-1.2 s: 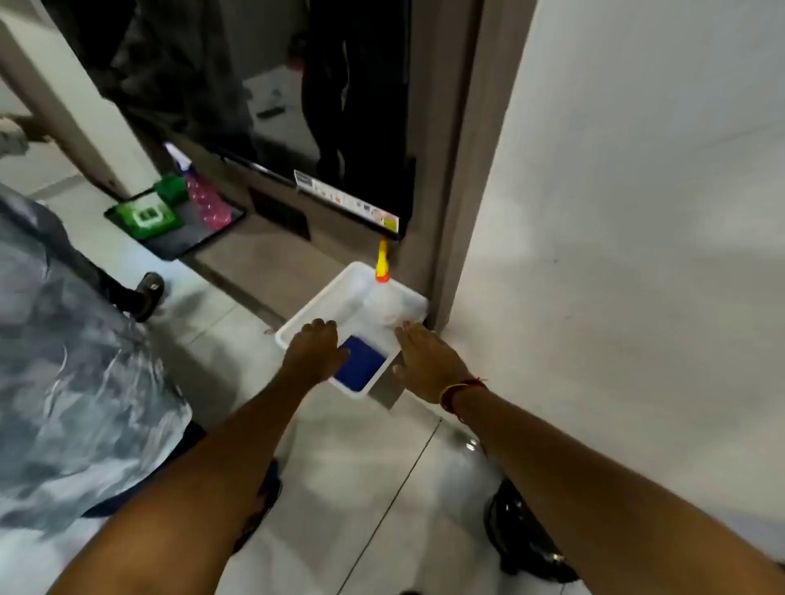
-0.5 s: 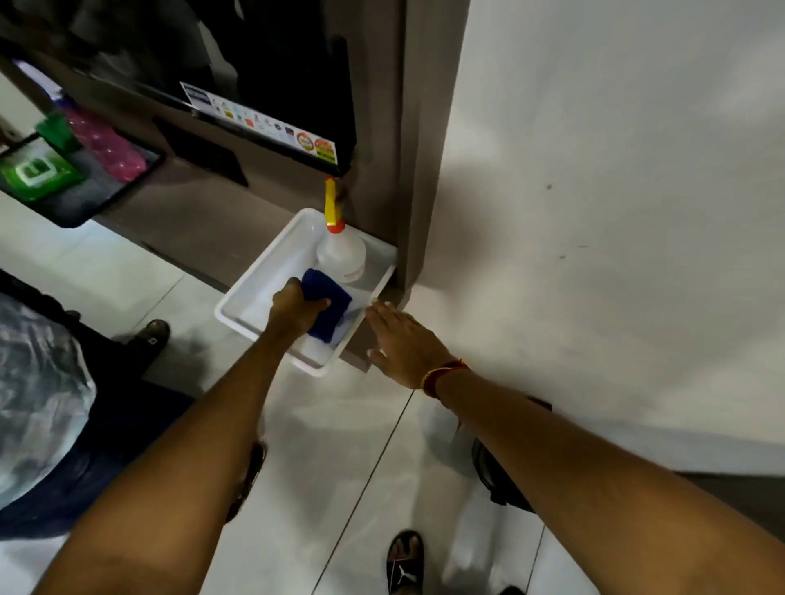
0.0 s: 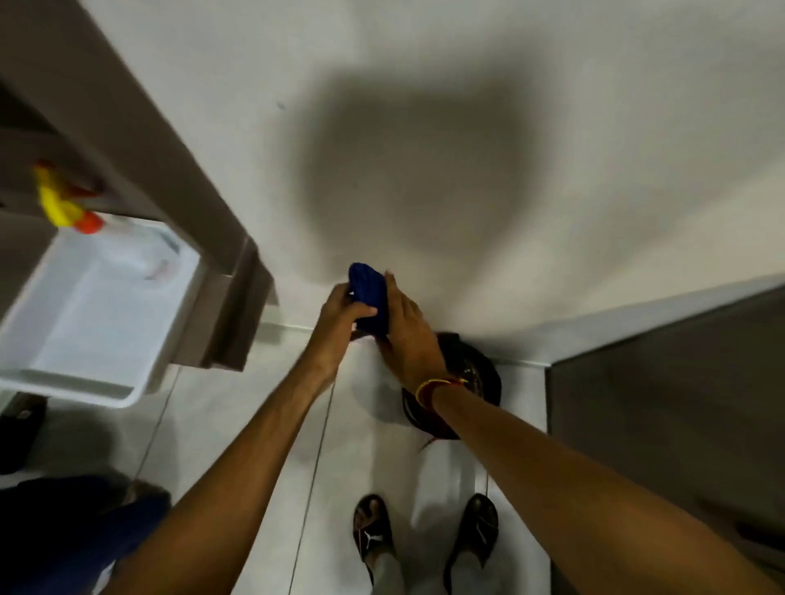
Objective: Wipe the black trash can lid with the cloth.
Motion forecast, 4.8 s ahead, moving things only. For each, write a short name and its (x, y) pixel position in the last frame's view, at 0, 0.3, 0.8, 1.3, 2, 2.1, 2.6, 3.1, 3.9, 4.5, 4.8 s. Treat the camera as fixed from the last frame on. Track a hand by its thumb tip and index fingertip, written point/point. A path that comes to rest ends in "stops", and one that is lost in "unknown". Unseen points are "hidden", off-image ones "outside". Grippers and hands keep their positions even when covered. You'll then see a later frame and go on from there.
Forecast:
blue cloth: (368, 299) (472, 373) (475, 362) (474, 377) (465, 346) (462, 356) (490, 387) (464, 424) (440, 418) (438, 413) (424, 368)
left hand: (373, 312)/(367, 288) (459, 400)/(461, 373) (447, 428)/(418, 378) (448, 427)/(418, 377) (449, 428)/(418, 378) (449, 428)/(418, 377) (452, 428)/(419, 379) (448, 429)/(420, 379) (418, 404)/(414, 378) (456, 423)/(435, 401) (438, 374)/(420, 355)
right hand: (370, 331)/(390, 276) (476, 388)/(484, 362) (471, 372)/(467, 347) (472, 390)/(474, 365) (460, 355)/(464, 337) (460, 368)/(456, 345) (484, 404)/(492, 381) (460, 441)/(462, 414) (424, 441)/(438, 407) (474, 402)/(477, 376) (474, 405)/(475, 376)

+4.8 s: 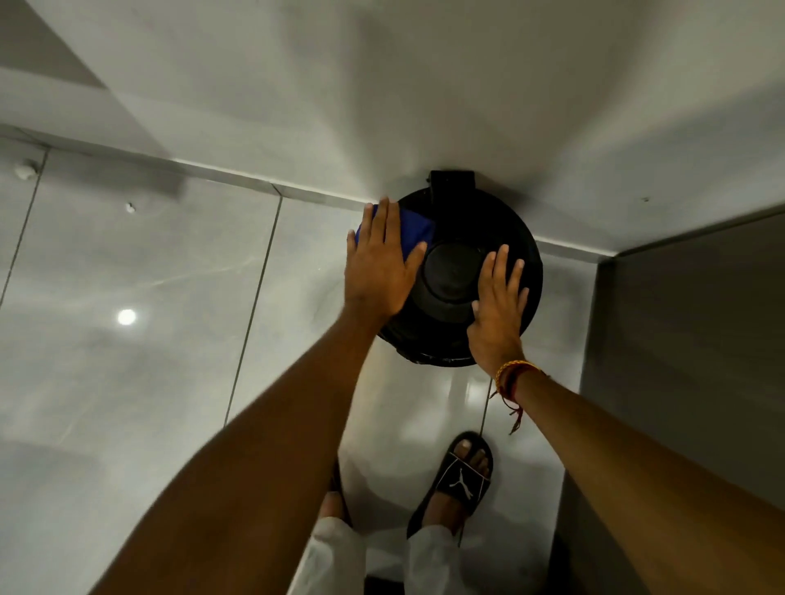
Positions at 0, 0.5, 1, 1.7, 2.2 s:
blue cloth: (395, 233) (414, 259) (391, 268) (392, 292) (410, 323)
left hand: (419, 243)/(389, 206) (443, 278)/(420, 229) (405, 275)/(379, 237) (412, 304)/(381, 263) (411, 324)/(387, 281)
right hand: (483, 308)/(494, 254) (481, 312)/(495, 254) (479, 315)/(494, 255) (482, 308)/(494, 256) (465, 266)/(446, 265)

